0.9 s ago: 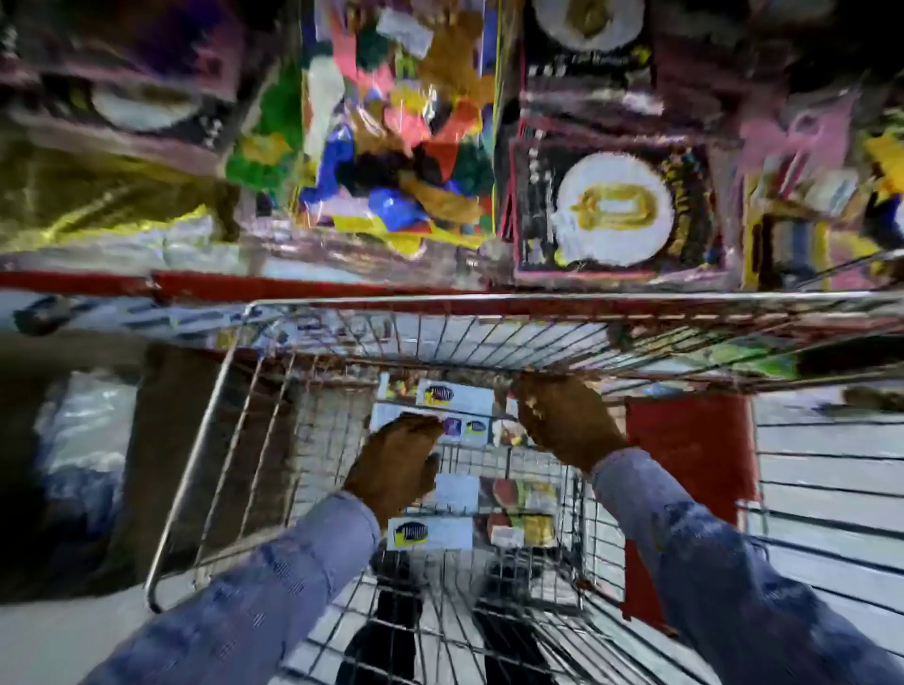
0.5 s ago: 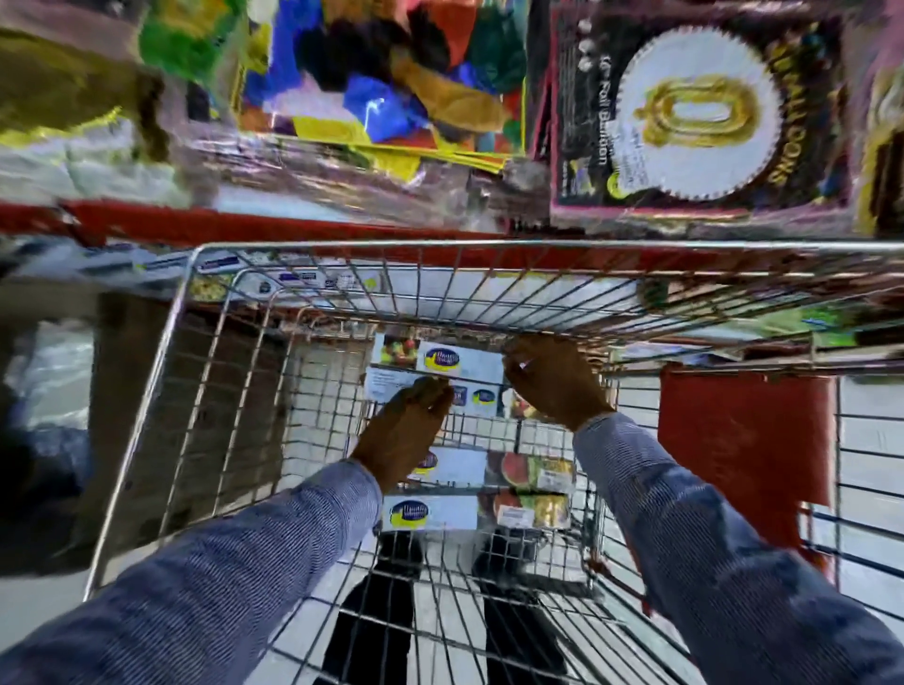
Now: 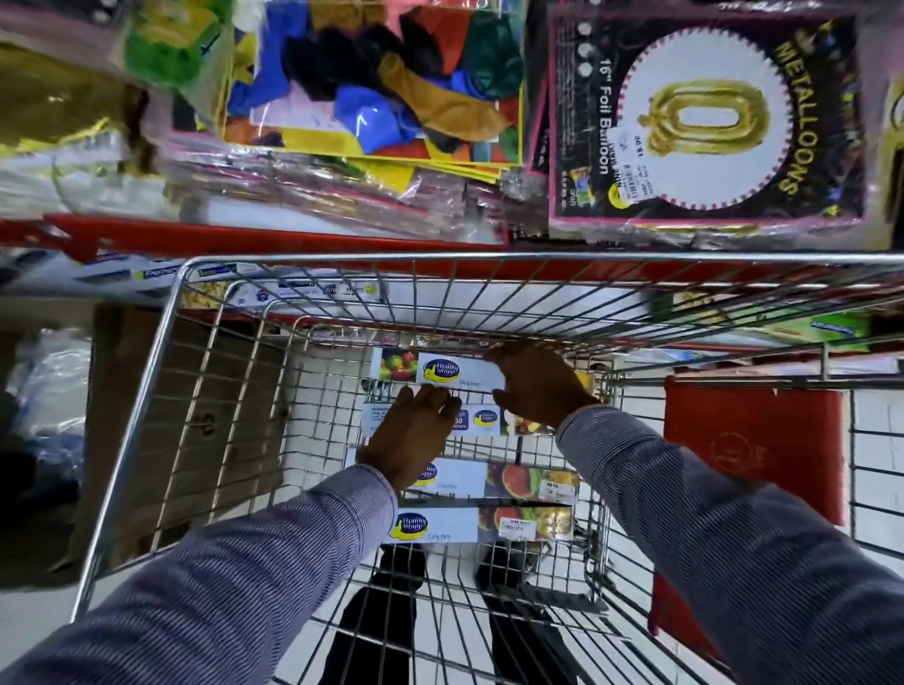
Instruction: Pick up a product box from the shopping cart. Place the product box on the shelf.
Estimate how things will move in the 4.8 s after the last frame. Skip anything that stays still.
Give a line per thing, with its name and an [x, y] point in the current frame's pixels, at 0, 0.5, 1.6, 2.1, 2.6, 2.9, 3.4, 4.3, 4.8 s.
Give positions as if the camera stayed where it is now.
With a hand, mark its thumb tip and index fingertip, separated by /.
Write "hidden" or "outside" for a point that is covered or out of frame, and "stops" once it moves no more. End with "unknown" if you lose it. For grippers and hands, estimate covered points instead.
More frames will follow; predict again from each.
light blue cling film box: [466, 421] [470, 466] hidden hidden hidden hidden hidden hidden hidden
left hand: [411, 453]/[433, 414] [419, 485]/[438, 428] unknown
right hand: [497, 393]/[490, 353] [511, 406]/[507, 362] unknown

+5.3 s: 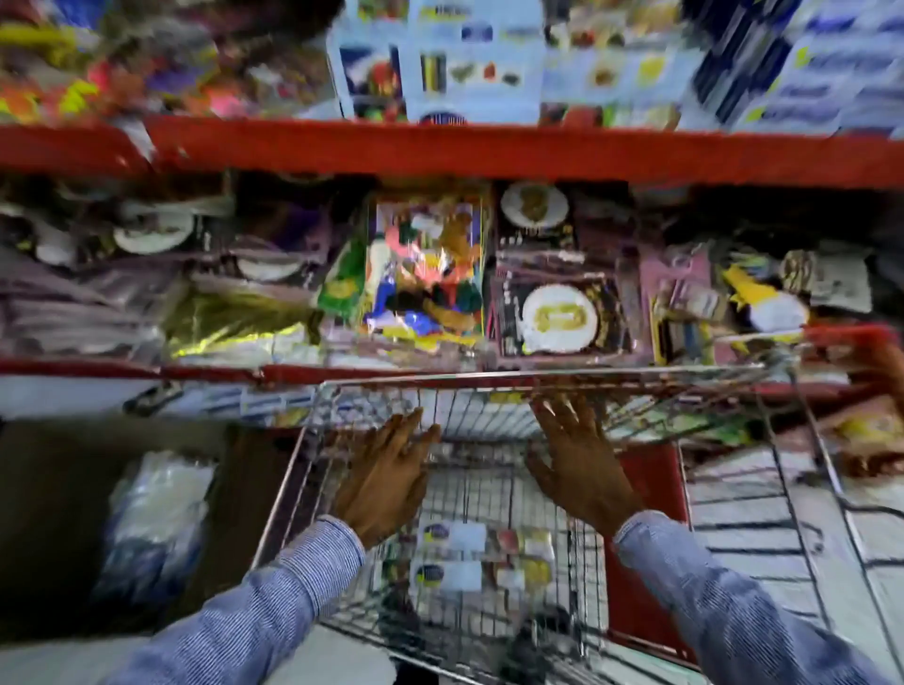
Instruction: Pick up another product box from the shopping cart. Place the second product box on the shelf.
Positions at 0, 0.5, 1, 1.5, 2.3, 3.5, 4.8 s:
light blue cling film box: [483, 538] [468, 538] [476, 511] [487, 417] outside outside outside
light blue cling film box: [479, 575] [463, 570] [473, 575] [470, 504] [543, 126] outside outside
left hand: [425, 473]/[433, 430] [402, 589]/[397, 575] [437, 585]/[439, 568] [429, 534]/[424, 500] [433, 184]/[441, 106] [478, 55]/outside outside
right hand: [527, 449]/[536, 402] [485, 548]/[484, 519] [487, 525]/[484, 493] [501, 445]/[503, 409] [558, 13]/outside outside outside

